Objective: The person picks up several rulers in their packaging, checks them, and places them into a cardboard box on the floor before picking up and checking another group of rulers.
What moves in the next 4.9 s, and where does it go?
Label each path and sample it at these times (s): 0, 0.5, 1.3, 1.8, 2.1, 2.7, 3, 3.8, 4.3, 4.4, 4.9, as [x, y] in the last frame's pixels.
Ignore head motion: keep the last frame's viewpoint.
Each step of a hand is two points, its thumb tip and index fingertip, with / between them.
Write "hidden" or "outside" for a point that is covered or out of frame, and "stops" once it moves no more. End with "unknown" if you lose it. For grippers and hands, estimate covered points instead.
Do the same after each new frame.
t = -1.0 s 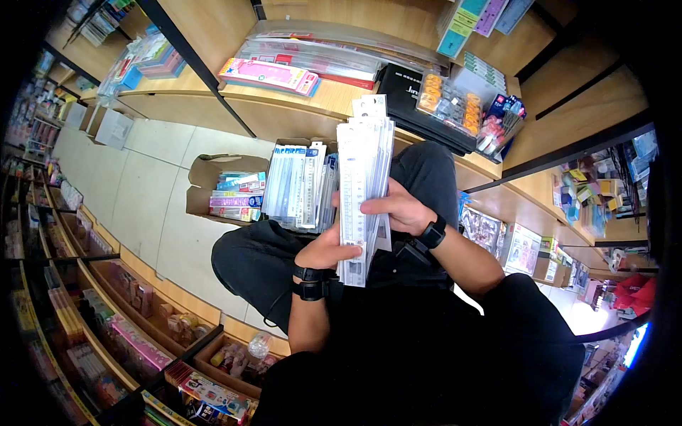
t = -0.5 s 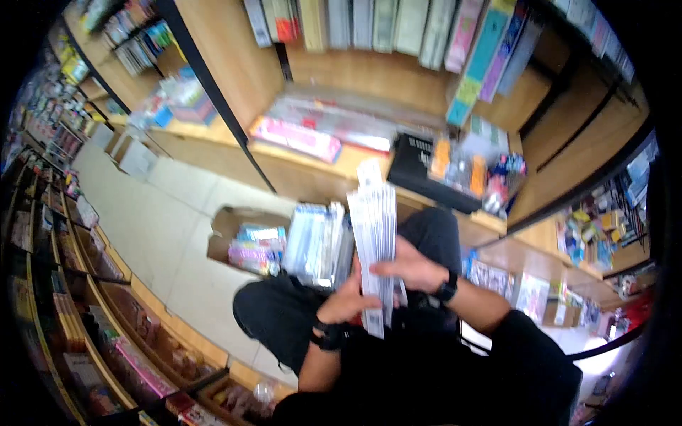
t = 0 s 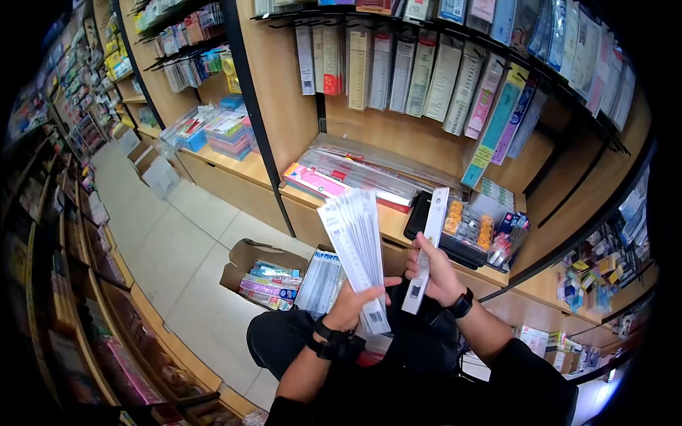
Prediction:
bundle of white packaged rulers: [358, 256] [318, 247] [296, 252] [305, 252] [310, 249] [307, 246] [305, 244] [281, 207] stops
white packaged ruler: [426, 250] [338, 238] [328, 239] [321, 248] [325, 249] [331, 250] [336, 250] [311, 114] [302, 74] stops
left hand: [382, 286]/[383, 269] [343, 259]/[337, 244] [320, 264]/[316, 248] [325, 264]/[323, 246] [326, 263]/[325, 246] [332, 264]/[328, 247] [323, 260]/[326, 248] [295, 214]/[296, 209] [289, 214]/[293, 214] stops
right hand: [421, 233]/[413, 246] [335, 245]/[333, 227] [329, 242]/[334, 241] [326, 256]/[324, 246] [330, 257]/[328, 246] [331, 242]/[329, 239] [338, 240]/[333, 236] [309, 105]/[308, 100] [301, 58]/[299, 55] stops

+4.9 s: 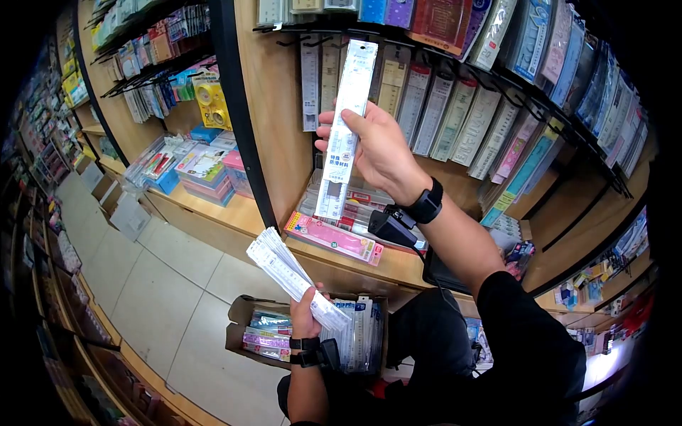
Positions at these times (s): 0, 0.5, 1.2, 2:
bundle of white packaged rulers: [295, 278] [298, 278] [297, 276] [310, 270]
white packaged ruler: [346, 129] [355, 109] [361, 94] hidden
left hand: [312, 287]/[309, 280] [314, 286]/[311, 279] [317, 287]/[315, 282] [334, 288]/[317, 274]

